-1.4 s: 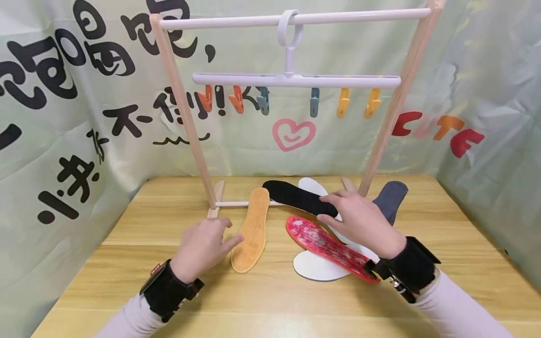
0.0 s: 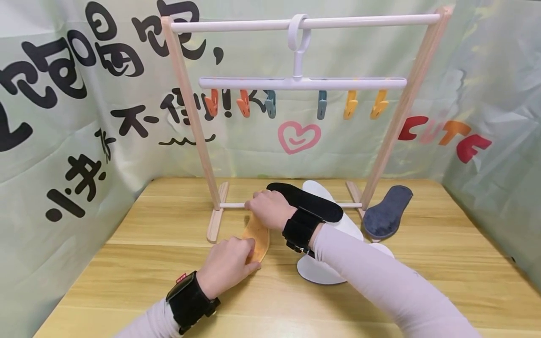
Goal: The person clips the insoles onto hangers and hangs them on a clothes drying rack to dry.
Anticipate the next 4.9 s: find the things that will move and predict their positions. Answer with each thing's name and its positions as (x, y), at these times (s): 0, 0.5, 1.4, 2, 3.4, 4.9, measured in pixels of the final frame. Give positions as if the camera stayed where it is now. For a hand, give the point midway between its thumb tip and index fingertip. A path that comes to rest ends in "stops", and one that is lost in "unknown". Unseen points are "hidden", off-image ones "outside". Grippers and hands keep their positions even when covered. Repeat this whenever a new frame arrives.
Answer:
orange insole: (257, 234) (256, 235) (255, 235) (258, 233) (261, 232) (257, 217)
left hand: (258, 265) (256, 264) (249, 263) (242, 258) (234, 245) (240, 244)
right hand: (257, 211) (255, 217) (257, 218) (264, 221) (268, 224) (263, 213)

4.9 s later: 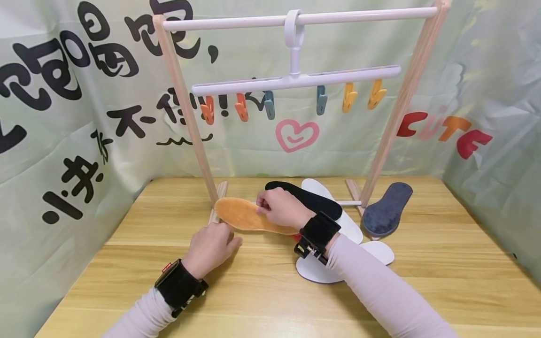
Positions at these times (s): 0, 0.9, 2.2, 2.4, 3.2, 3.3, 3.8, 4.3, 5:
orange insole: (255, 217) (248, 213) (244, 208) (244, 207) (241, 204) (240, 204) (238, 203) (233, 201) (225, 199)
left hand: (238, 244) (241, 226) (237, 223) (237, 220) (234, 216) (234, 216) (232, 212) (228, 208) (222, 203)
right hand: (262, 212) (255, 209) (255, 206) (255, 205) (253, 204) (253, 204) (251, 204) (247, 205) (240, 205)

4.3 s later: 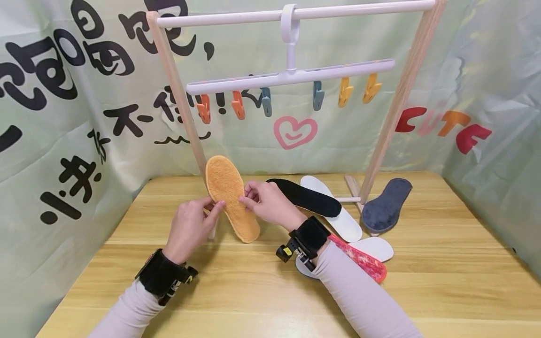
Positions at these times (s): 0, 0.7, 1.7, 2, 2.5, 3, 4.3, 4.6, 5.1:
orange insole: (232, 199) (224, 197) (217, 192) (214, 190) (211, 188) (209, 186) (207, 183) stops
left hand: (226, 206) (220, 202) (212, 196) (210, 194) (206, 192) (205, 190) (201, 187) stops
right hand: (246, 203) (238, 203) (234, 190) (233, 181) (223, 154) (210, 125) (193, 102) stops

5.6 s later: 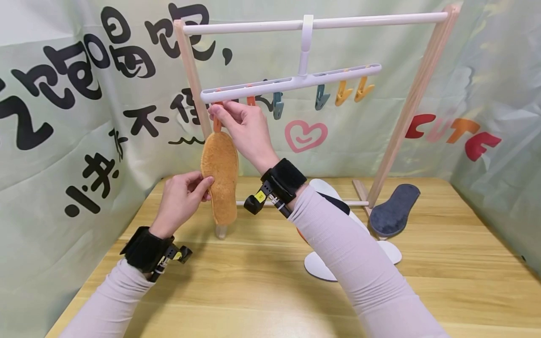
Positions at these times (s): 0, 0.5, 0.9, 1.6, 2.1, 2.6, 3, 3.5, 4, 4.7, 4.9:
orange insole: (221, 177) (222, 175) (223, 174) (223, 171) (223, 170) (222, 169) (221, 169) (221, 170) (228, 170) (234, 170) (235, 170)
left hand: (216, 182) (217, 181) (218, 178) (219, 176) (218, 175) (218, 176) (217, 175) (219, 175) (224, 175) (227, 180) (228, 182)
right hand: (215, 107) (216, 109) (216, 110) (218, 116) (218, 117) (217, 116) (216, 115) (216, 117) (226, 119) (237, 132) (241, 136)

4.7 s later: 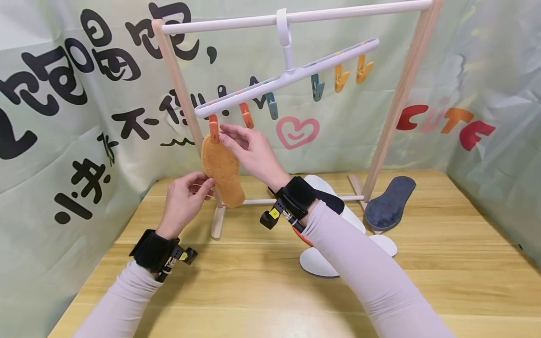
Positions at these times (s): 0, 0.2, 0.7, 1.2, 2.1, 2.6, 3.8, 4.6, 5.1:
left hand: (217, 180) (218, 182) (219, 186) (229, 190) (256, 194) (269, 193) (290, 192) (290, 199) (289, 202)
right hand: (223, 132) (228, 135) (237, 142) (250, 152) (266, 173) (274, 176) (292, 177) (305, 180) (306, 182)

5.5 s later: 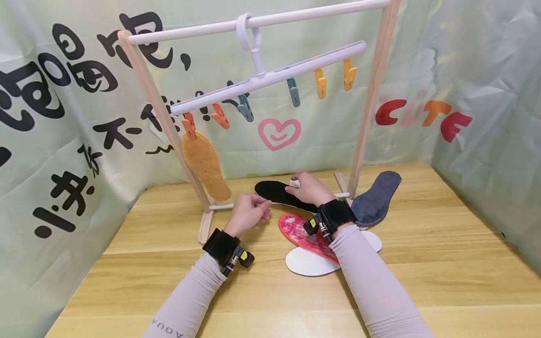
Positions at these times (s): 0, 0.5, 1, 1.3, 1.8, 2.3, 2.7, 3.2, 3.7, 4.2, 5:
black insole: (290, 196) (286, 195) (286, 197) (286, 198) (281, 201) (277, 201) (271, 200) (266, 198) (264, 195) (259, 195) (253, 193)
left hand: (275, 205) (276, 206) (276, 207) (277, 207) (278, 210) (275, 209) (271, 205) (267, 199) (263, 192) (261, 190) (257, 188)
right hand: (293, 183) (294, 185) (295, 186) (293, 191) (289, 194) (286, 192) (283, 190) (281, 186) (280, 183) (279, 184) (275, 184)

